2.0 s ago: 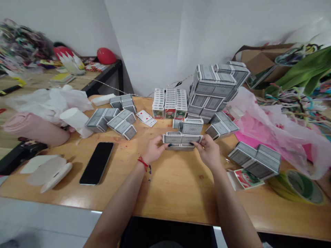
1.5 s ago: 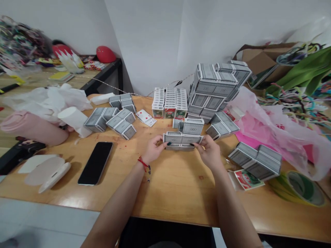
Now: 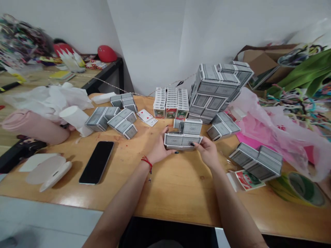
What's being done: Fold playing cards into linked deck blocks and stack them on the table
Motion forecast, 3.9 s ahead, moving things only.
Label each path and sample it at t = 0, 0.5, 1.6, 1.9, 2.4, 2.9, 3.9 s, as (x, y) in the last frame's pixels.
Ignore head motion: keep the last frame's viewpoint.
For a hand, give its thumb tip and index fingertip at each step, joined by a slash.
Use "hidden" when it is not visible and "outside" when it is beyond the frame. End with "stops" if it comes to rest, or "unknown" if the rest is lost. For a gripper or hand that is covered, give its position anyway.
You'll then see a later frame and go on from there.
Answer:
partly folded grey playing-card block: (185, 136) (179, 133) (182, 135) stops
left hand: (177, 152)/(171, 133) (177, 150)/(169, 134) (175, 148)/(172, 137) (175, 149)/(174, 138) (176, 149)/(175, 139) (175, 148)/(177, 140) (168, 145)/(176, 140)
right hand: (194, 144)/(193, 141) (186, 148)/(203, 128) (187, 147)/(205, 131) (183, 149)/(200, 130) (181, 151)/(199, 132) unknown

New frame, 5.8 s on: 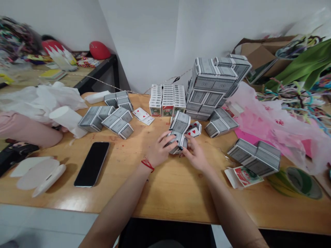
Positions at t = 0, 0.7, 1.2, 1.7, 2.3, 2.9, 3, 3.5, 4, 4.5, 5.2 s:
left hand: (170, 147)/(178, 145) (168, 146)/(177, 143) (168, 146)/(176, 143) (168, 147)/(176, 143) (170, 147)/(176, 141) (171, 146)/(177, 139) (170, 145)/(176, 139) (170, 145)/(177, 140) (169, 145)/(178, 140) stops
right hand: (181, 149)/(183, 137) (183, 147)/(182, 133) (183, 147)/(183, 134) (182, 148)/(183, 134) (185, 147)/(185, 132) (184, 144)/(187, 143) (184, 143)/(185, 143) (184, 144)/(181, 140) stops

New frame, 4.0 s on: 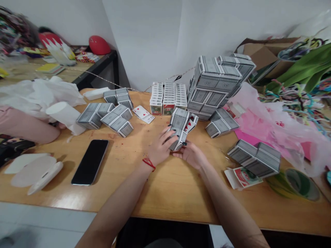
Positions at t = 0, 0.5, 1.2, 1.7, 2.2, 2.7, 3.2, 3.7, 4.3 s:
left hand: (170, 144)/(179, 139) (169, 144)/(180, 139) (169, 146)/(181, 139) (176, 148)/(179, 140) (177, 148)/(178, 142) (178, 148)/(177, 143) (181, 149)/(182, 142) (181, 146)/(182, 134) (182, 148)/(185, 137)
right hand: (184, 144)/(180, 141) (182, 144)/(179, 142) (182, 144)/(181, 141) (181, 145)/(180, 140) (182, 143)/(179, 140) (183, 142)/(181, 135) (187, 137)/(184, 134) stops

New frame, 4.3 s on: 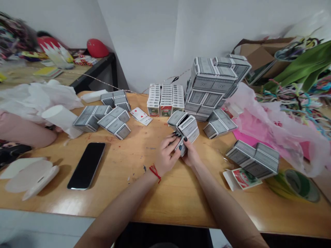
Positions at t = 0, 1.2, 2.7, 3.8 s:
partly folded grey playing-card block: (184, 131) (177, 128) (178, 150) (179, 144)
left hand: (179, 150)/(182, 139) (171, 142)/(169, 133) (170, 154)/(173, 143) (172, 153)/(172, 137)
right hand: (184, 140)/(181, 137) (174, 146)/(188, 131) (185, 154)/(190, 137) (185, 150)/(189, 139)

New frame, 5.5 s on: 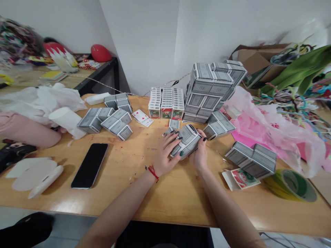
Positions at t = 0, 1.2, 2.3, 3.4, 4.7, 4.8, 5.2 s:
partly folded grey playing-card block: (185, 141) (179, 139) (179, 140) (176, 144) (176, 142) (175, 141) (175, 139)
left hand: (181, 155)/(182, 141) (168, 150)/(171, 136) (173, 150)/(176, 135) (174, 150)/(170, 134) (178, 157)/(176, 138) (176, 159)/(183, 145) (173, 160)/(187, 152)

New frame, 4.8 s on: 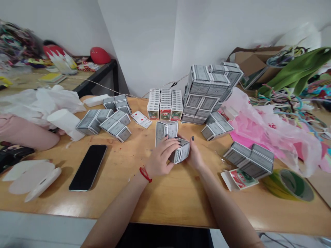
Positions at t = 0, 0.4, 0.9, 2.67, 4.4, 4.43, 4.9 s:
partly folded grey playing-card block: (173, 142) (174, 140) (180, 140) (174, 139) (179, 134) stops
left hand: (175, 160)/(181, 146) (172, 161)/(185, 152) (171, 148)/(167, 134) unknown
right hand: (191, 139)/(178, 136) (185, 144)/(178, 143) (182, 147)/(183, 136) (179, 148)/(187, 130) (185, 143)/(191, 130) stops

